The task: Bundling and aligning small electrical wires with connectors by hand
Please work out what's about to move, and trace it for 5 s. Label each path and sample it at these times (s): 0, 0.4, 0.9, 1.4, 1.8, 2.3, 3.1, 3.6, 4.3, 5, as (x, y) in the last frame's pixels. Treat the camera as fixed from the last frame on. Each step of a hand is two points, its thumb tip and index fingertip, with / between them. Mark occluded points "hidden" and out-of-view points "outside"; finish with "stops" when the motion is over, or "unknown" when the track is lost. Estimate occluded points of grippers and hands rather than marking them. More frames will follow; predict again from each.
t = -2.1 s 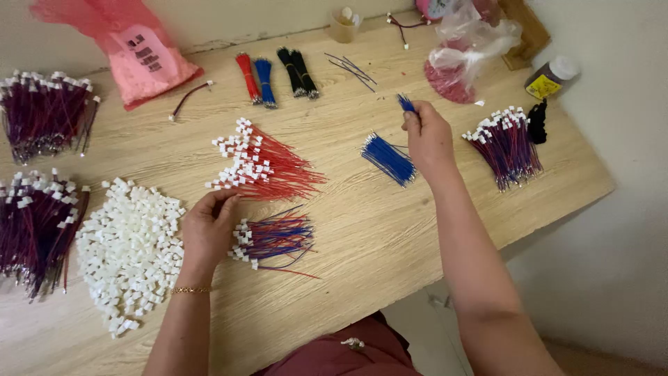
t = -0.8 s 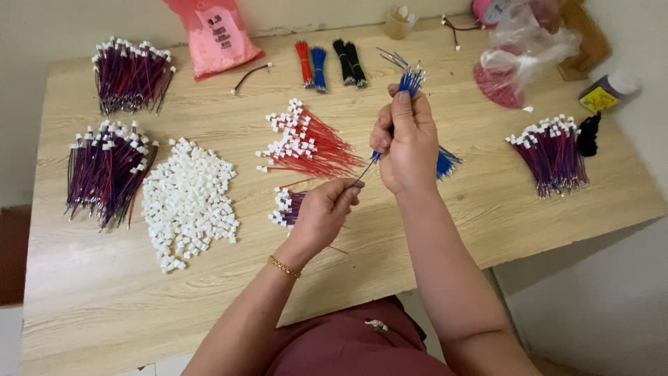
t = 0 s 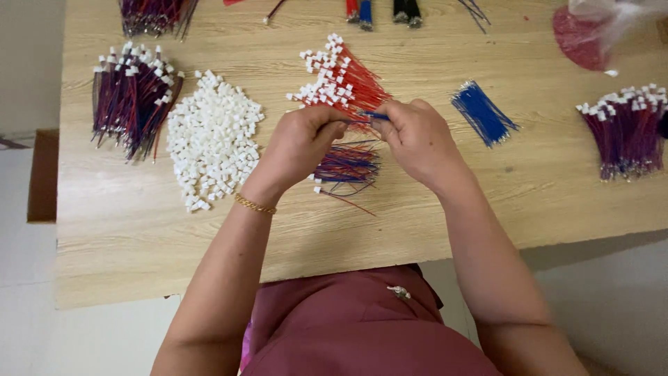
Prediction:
handful of blue wires: (376, 116) (391, 106) (344, 186) (333, 176) (354, 162) (371, 126) (325, 155) (326, 130) (323, 126) (349, 107)
red wire with white connector: hidden hidden hidden hidden hidden (316, 139) (309, 131) (303, 136) (300, 135) (319, 151)
left hand: (344, 125)/(351, 122) (312, 116)/(314, 100) (289, 178)/(294, 171) (293, 158)/(298, 146) (319, 152)/(318, 136) (286, 146)/(291, 139) (290, 137)/(296, 129) (295, 137)/(301, 129) (290, 133)/(300, 126) (303, 149)/(307, 147)
right hand: (376, 127)/(375, 121) (381, 121)/(378, 117) (344, 192)/(338, 182) (337, 183)/(336, 173) (349, 168)/(349, 161) (364, 133)/(359, 132) (316, 160)/(318, 154) (314, 134)/(317, 128) (312, 131)/(318, 129) (342, 112)/(342, 123)

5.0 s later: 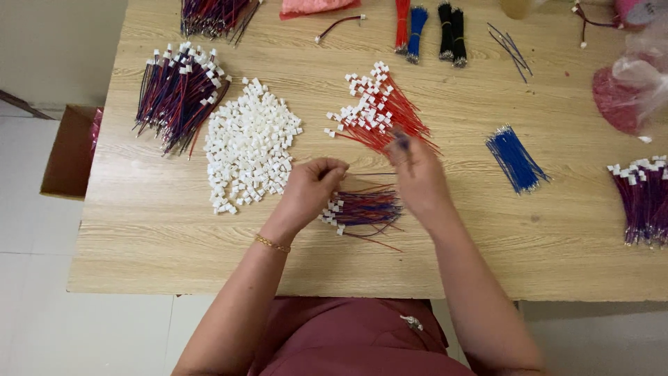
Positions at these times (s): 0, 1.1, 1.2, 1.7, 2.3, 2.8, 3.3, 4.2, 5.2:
handful of blue wires: (401, 141) (401, 155) (397, 158) (395, 166) (392, 162) (387, 162) (384, 161) (393, 147) (395, 154)
red wire with white connector: (350, 139) (362, 154) (361, 156) (364, 164) (366, 163) (364, 161) (364, 162) (365, 176) hidden
red wire with white connector: hidden hidden hidden hidden hidden hidden hidden (346, 150) (366, 156)
left hand: (344, 172)/(347, 170) (340, 145)/(346, 138) (340, 146)/(344, 138) (348, 159)/(358, 150) (352, 158)/(359, 150) (352, 157)/(358, 149) (353, 159)/(359, 153) (331, 135)/(333, 134) (357, 156)/(362, 155)
right hand: (394, 146)/(390, 155) (383, 156)/(384, 151) (381, 155)/(382, 153) (381, 167)/(381, 162) (376, 161)/(384, 161) (375, 163)/(383, 160) (370, 162)/(374, 161) (382, 148)/(382, 155) (377, 156)/(378, 155)

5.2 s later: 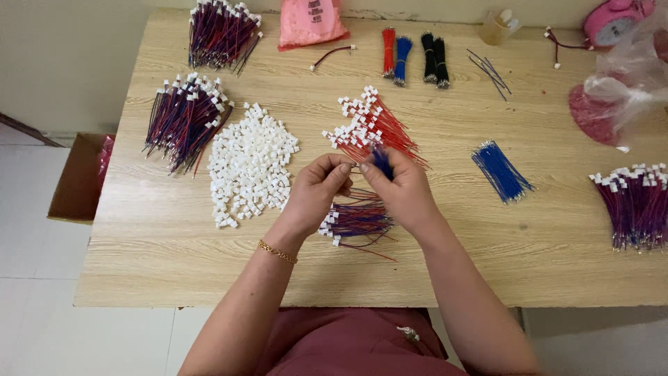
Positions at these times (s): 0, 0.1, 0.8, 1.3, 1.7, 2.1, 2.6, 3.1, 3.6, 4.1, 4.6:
handful of blue wires: (381, 162) (379, 163) (377, 164) (367, 172) (414, 138) (390, 152) (381, 158) (388, 170) (384, 174) (372, 182) (397, 162)
red wire with white connector: (356, 166) (356, 166) (354, 167) (352, 171) (356, 184) (356, 184) hidden hidden hidden hidden hidden
red wire with white connector: hidden hidden hidden hidden hidden (350, 151) (359, 153) (360, 169) (358, 174) (357, 181) (355, 188)
left hand: (347, 166)/(353, 165) (347, 165)/(353, 164) (342, 158)/(351, 159) (347, 167)/(352, 168) (336, 154)/(337, 146) (339, 151)/(338, 148) (354, 154)/(354, 147) (349, 167)/(355, 161) (346, 166)/(354, 162) (349, 177)/(354, 173) (342, 180)/(342, 178)
right hand: (365, 163)/(366, 164) (363, 167)/(365, 164) (361, 166)/(365, 168) (355, 177)/(359, 174) (407, 141)/(399, 148) (380, 154)/(379, 156) (368, 161)/(368, 161) (370, 177)/(370, 176) (369, 177)/(369, 176) (360, 184)/(365, 178) (390, 172)/(377, 178)

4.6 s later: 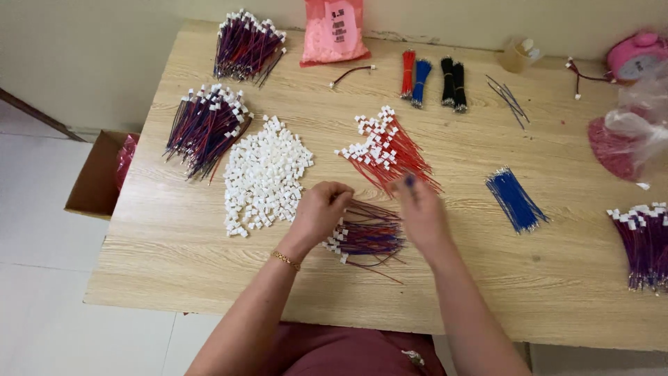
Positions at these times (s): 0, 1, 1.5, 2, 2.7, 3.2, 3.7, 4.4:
handful of blue wires: (409, 183) (395, 190) (386, 200) (385, 193) (384, 192) (380, 192) (432, 152) (398, 173)
red wire with white connector: hidden (372, 182) (367, 194) (368, 195) (361, 189) (363, 192) (371, 200) hidden
left hand: (353, 196)/(353, 194) (367, 190)/(367, 177) (363, 194)/(366, 189) (359, 192)/(363, 189) (351, 188)/(354, 177) (358, 189)/(360, 181) (349, 182)/(352, 175) (352, 166)/(356, 159)
right hand: (401, 192)/(388, 197) (384, 187)/(381, 186) (371, 202)/(370, 201) (373, 195)/(372, 199) (366, 196)/(372, 195) (367, 192)/(375, 190) (422, 159)/(411, 161) (387, 173)/(388, 173)

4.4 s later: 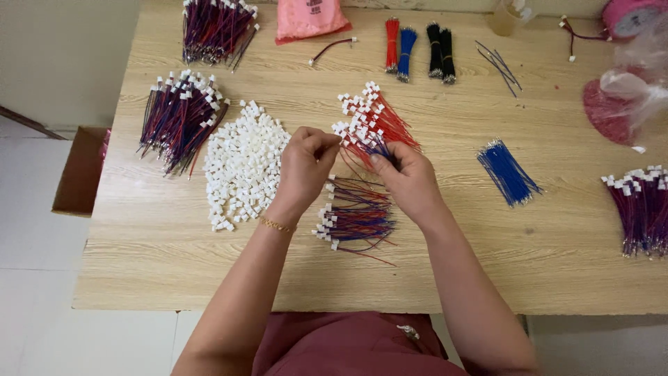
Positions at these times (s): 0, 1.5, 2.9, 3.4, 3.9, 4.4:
handful of blue wires: (384, 154) (380, 173) (385, 152) (386, 162) (391, 166) (386, 174)
red wire with white connector: (354, 158) (353, 172) (356, 181) (356, 181) hidden hidden
red wire with white connector: hidden hidden (347, 160) (349, 153) (361, 159) (355, 168)
left hand: (336, 149)/(340, 141) (343, 177)/(339, 160) (334, 146)/(331, 141) (330, 156)/(330, 148) (355, 156)/(346, 155) (343, 170)/(347, 158)
right hand: (373, 154)/(373, 154) (354, 182)/(362, 179) (373, 157)/(375, 159) (368, 164)/(370, 164) (374, 165)/(375, 165) (366, 175)/(368, 173)

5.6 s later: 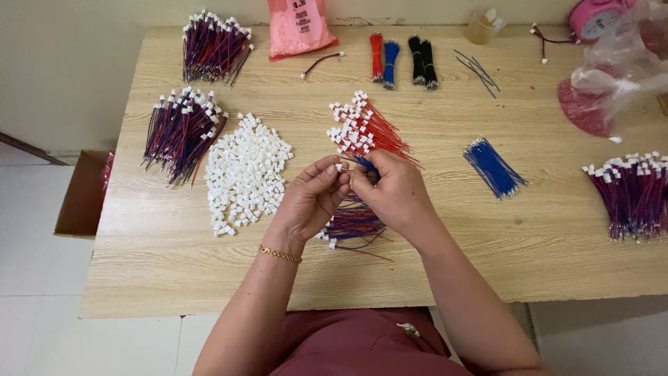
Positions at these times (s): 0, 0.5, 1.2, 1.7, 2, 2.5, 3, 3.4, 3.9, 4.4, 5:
handful of blue wires: (365, 165) (360, 167) (375, 152) (368, 157) (371, 167) (373, 171) (368, 169) (367, 169) (386, 152) (380, 149) (371, 160)
red wire with white connector: (345, 169) (346, 173) (352, 184) hidden hidden hidden hidden hidden hidden hidden hidden
red wire with white connector: hidden hidden (356, 160) (354, 161) (350, 167) (346, 167) (345, 169) (347, 169) (348, 181) stops
left hand: (332, 170)/(338, 160) (339, 171)/(342, 164) (344, 155)/(343, 148) (343, 161)/(344, 152) (345, 168)/(341, 160) (335, 170)/(340, 158) (334, 169)/(339, 157) (340, 171)/(342, 161) (334, 176)/(335, 169) (340, 143)/(342, 138) (330, 158)/(333, 146)
right hand: (354, 172)/(360, 174) (352, 172)/(358, 173) (373, 155)/(370, 158) (363, 161)/(363, 155) (360, 172)/(358, 165) (355, 175)/(358, 174) (352, 172)/(359, 173) (357, 169)/(363, 171) (380, 156)/(371, 162) (379, 153)/(377, 154) (356, 162)/(357, 157)

